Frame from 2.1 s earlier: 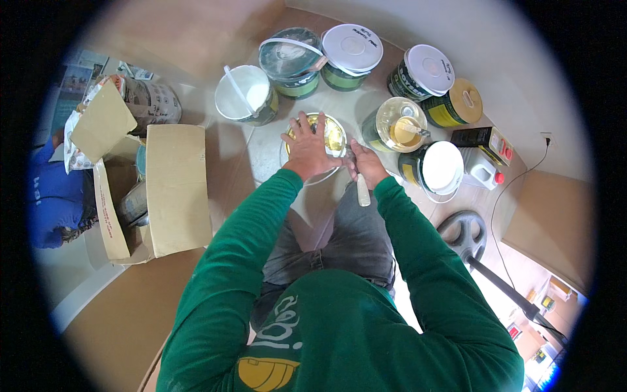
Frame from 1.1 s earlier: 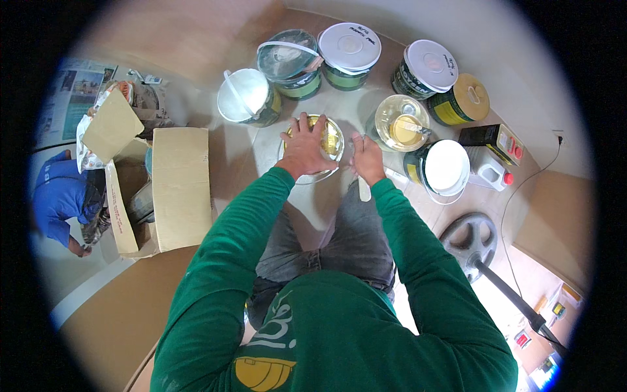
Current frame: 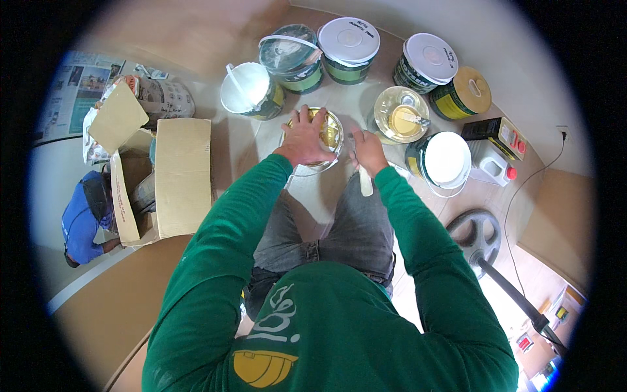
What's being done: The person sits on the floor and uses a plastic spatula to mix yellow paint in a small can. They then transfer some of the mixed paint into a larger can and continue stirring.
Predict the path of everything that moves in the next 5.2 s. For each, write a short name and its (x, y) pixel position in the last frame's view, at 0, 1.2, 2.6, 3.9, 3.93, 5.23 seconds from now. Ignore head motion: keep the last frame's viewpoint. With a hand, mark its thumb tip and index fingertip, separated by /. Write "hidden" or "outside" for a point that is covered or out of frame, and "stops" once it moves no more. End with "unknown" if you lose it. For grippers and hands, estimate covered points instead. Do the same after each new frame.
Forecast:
putty knife with pale handle: (362, 172) (365, 190) (352, 200) (348, 149) stops
round metal paint can lid: (316, 132) (316, 132) (316, 132) hidden hidden (325, 117)
large metal can of white paint: (313, 139) (313, 139) (328, 139) hidden hidden (328, 122)
left hand: (331, 159)/(323, 108) (339, 164)/(333, 112) (355, 156)/(335, 106) unknown
right hand: (352, 128)/(350, 143) (348, 152)/(356, 152) (342, 161)/(341, 167) (345, 146)/(352, 155) (345, 146)/(353, 154) (340, 144)/(345, 148)

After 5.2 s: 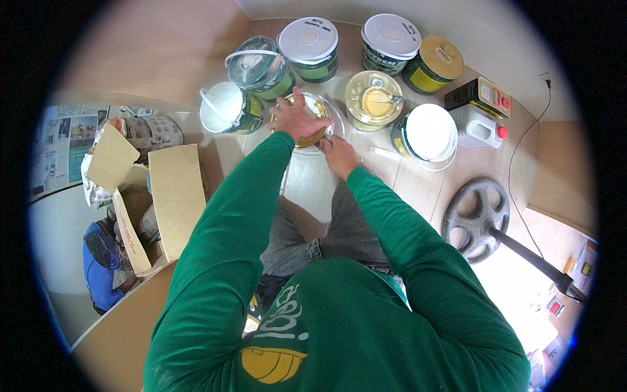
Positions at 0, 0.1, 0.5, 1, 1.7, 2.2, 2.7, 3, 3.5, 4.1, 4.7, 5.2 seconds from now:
putty knife with pale handle: (328, 143) (330, 144) (310, 149) (315, 149) (326, 144) (382, 163) (321, 127) (321, 128) (370, 154) (401, 180) (386, 180) (386, 180)
round metal paint can lid: (305, 120) (305, 119) (302, 119) (301, 117) (267, 119) (260, 171) (266, 169) (272, 164) (277, 165) (272, 156) stops
left hand: (333, 123)/(291, 89) (333, 123)/(292, 90) (326, 120)/(290, 90) (322, 110)/(282, 90) (259, 104)/(264, 93) (234, 168)/(258, 152) (240, 165)/(263, 151) (245, 160)/(269, 148) (250, 162)/(272, 150) (264, 177)/(265, 173) (355, 111)/(352, 104) (328, 179)/(327, 174)
right hand: (321, 141)/(328, 145) (322, 142)/(327, 145) (311, 146)/(320, 151) (313, 143)/(316, 149) (319, 141)/(325, 148) (374, 161)/(387, 165) (328, 133)/(334, 124) (329, 131)/(332, 126) (366, 136)/(366, 141) (392, 176)/(402, 173) (393, 134)/(399, 128) (381, 159)/(386, 147)

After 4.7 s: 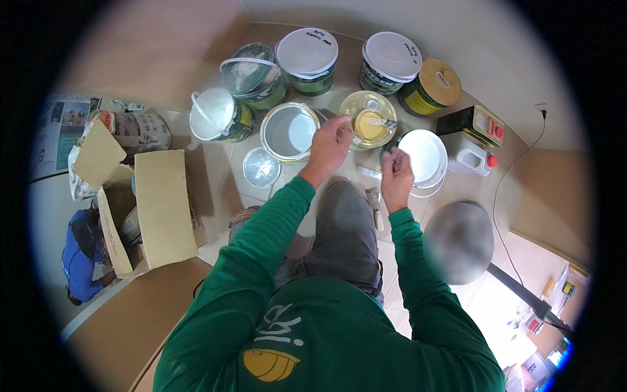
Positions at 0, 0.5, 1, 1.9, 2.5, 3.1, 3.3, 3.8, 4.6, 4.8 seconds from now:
white plastic spatula: (369, 172) (368, 173) (376, 185) (300, 126) (298, 130) (296, 135) (298, 131) (281, 147) (274, 154) (277, 155)
small can of yellow paint: (370, 124) (370, 124) (370, 124) (256, 182) (244, 186) (244, 159) (253, 151) (275, 149) stops
paint-stained stirrer with black and yellow label: (384, 122) (384, 122) (384, 122) (262, 171) (252, 174) (249, 147) (260, 139) (286, 136) (279, 136) (280, 137)
left hand: (348, 132)/(346, 123) (314, 196)/(314, 191) (364, 161)/(344, 120) (280, 190)/(246, 170) (270, 192)/(235, 177) (271, 167)/(236, 153) (281, 158)/(248, 141) (303, 161)/(266, 136) (299, 159)/(262, 137) (299, 158)/(261, 136)
right hand: (384, 157)/(391, 152) (370, 178)/(375, 167) (371, 197)/(382, 188) (307, 125)/(311, 121) (311, 130)/(316, 130) (310, 125)/(323, 135) (322, 118)/(332, 130) (300, 152)/(298, 141) (295, 160)/(288, 146) (296, 161)/(289, 147)

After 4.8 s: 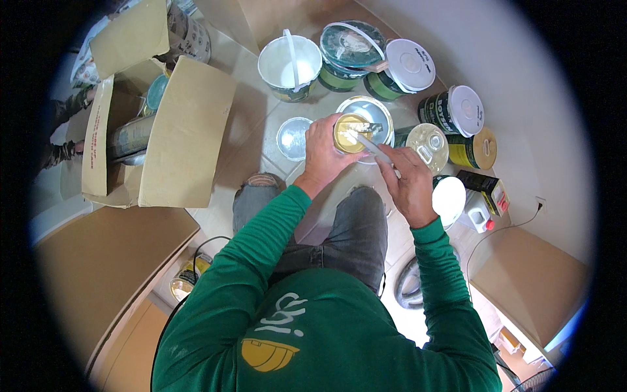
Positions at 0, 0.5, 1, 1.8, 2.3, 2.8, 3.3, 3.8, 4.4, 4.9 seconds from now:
white plastic spatula: (373, 148) (375, 148) (374, 139) (380, 135) (384, 132) (379, 144) (377, 147) (374, 155) (377, 151) (385, 145)
small can of yellow paint: (352, 134) (351, 129) (349, 127) (311, 129) (321, 119) (352, 133) (349, 132) (350, 132) (356, 136) (359, 134)
paint-stained stirrer with black and yellow label: (366, 128) (367, 124) (364, 120) (325, 120) (335, 112) (369, 128) (366, 127) (368, 127) (378, 134) (375, 137)
left hand: (365, 154)/(343, 115) (362, 151)/(341, 112) (361, 147)/(337, 109) (329, 147)/(296, 113) (339, 140)/(313, 105) (364, 155)/(344, 113) (362, 154)/(340, 113) (361, 154)/(342, 113) (366, 160)/(349, 116) (368, 161)/(352, 115)
right hand: (382, 162)/(382, 146) (382, 163)/(382, 145) (394, 152)/(386, 149) (353, 123)/(356, 126) (397, 134)/(399, 143) (387, 156)/(388, 143) (384, 161)/(385, 148) (386, 173)/(383, 154) (396, 169)/(387, 149) (399, 167)/(396, 145)

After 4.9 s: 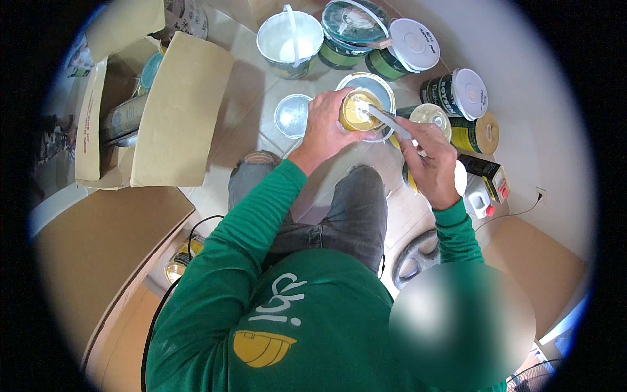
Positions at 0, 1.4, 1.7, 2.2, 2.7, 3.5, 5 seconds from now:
white plastic spatula: (388, 122) (388, 142) (386, 148) (405, 136) (400, 135) (411, 134) (374, 112)
small can of yellow paint: (361, 111) (362, 113) (360, 114) (362, 116) (365, 117) (369, 116) (296, 103)
paint-stained stirrer with black and yellow label: (377, 114) (381, 118) (381, 117) (381, 120) (386, 120) (387, 118) (318, 97)
left hand: (370, 139)/(353, 91) (365, 138)/(355, 93) (363, 139)/(355, 94) (369, 142)/(355, 95) (373, 143)/(358, 95) (377, 143)/(362, 95) (312, 124)/(278, 84)
right hand: (402, 144)/(400, 121) (399, 164)/(398, 143) (402, 166)/(397, 144) (419, 160)/(420, 144) (410, 153)/(410, 143) (426, 151)/(418, 160) (386, 107)/(393, 119)

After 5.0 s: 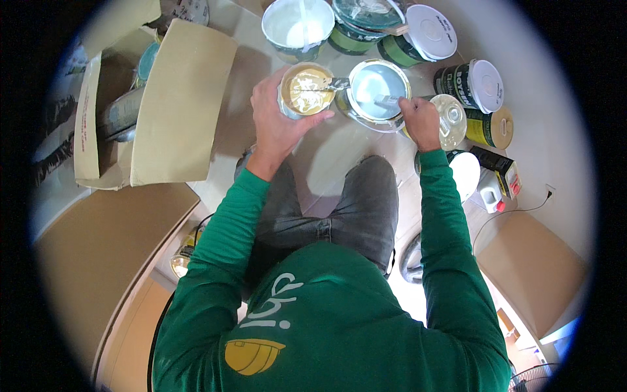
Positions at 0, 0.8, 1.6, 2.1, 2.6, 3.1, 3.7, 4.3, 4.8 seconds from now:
white plastic spatula: (388, 101) (327, 121) hidden hidden hidden hidden hidden hidden hidden
small can of yellow paint: (307, 91) (272, 85) (366, 122) (417, 134) (403, 195) (387, 194) (396, 178) (406, 174) (406, 173)
paint-stained stirrer with black and yellow label: (331, 85) (295, 76) (394, 115) (451, 149) (417, 184) (409, 180) (439, 182) (429, 197) (443, 185)
left hand: (324, 114)/(287, 71) (299, 108)/(252, 71) (380, 161)/(353, 88) (417, 178)/(410, 96) (396, 229)/(404, 156) (382, 231)/(392, 156) (389, 217)/(400, 142) (400, 213)/(413, 140) (401, 213)/(414, 139)
right hand: (401, 97)/(408, 109) (343, 133)/(336, 142) (414, 114)/(415, 112) (477, 147)/(471, 131) (452, 187)/(453, 178) (441, 188)/(445, 181) (460, 184)/(465, 181) (459, 188)/(467, 182) (462, 182)/(469, 177)

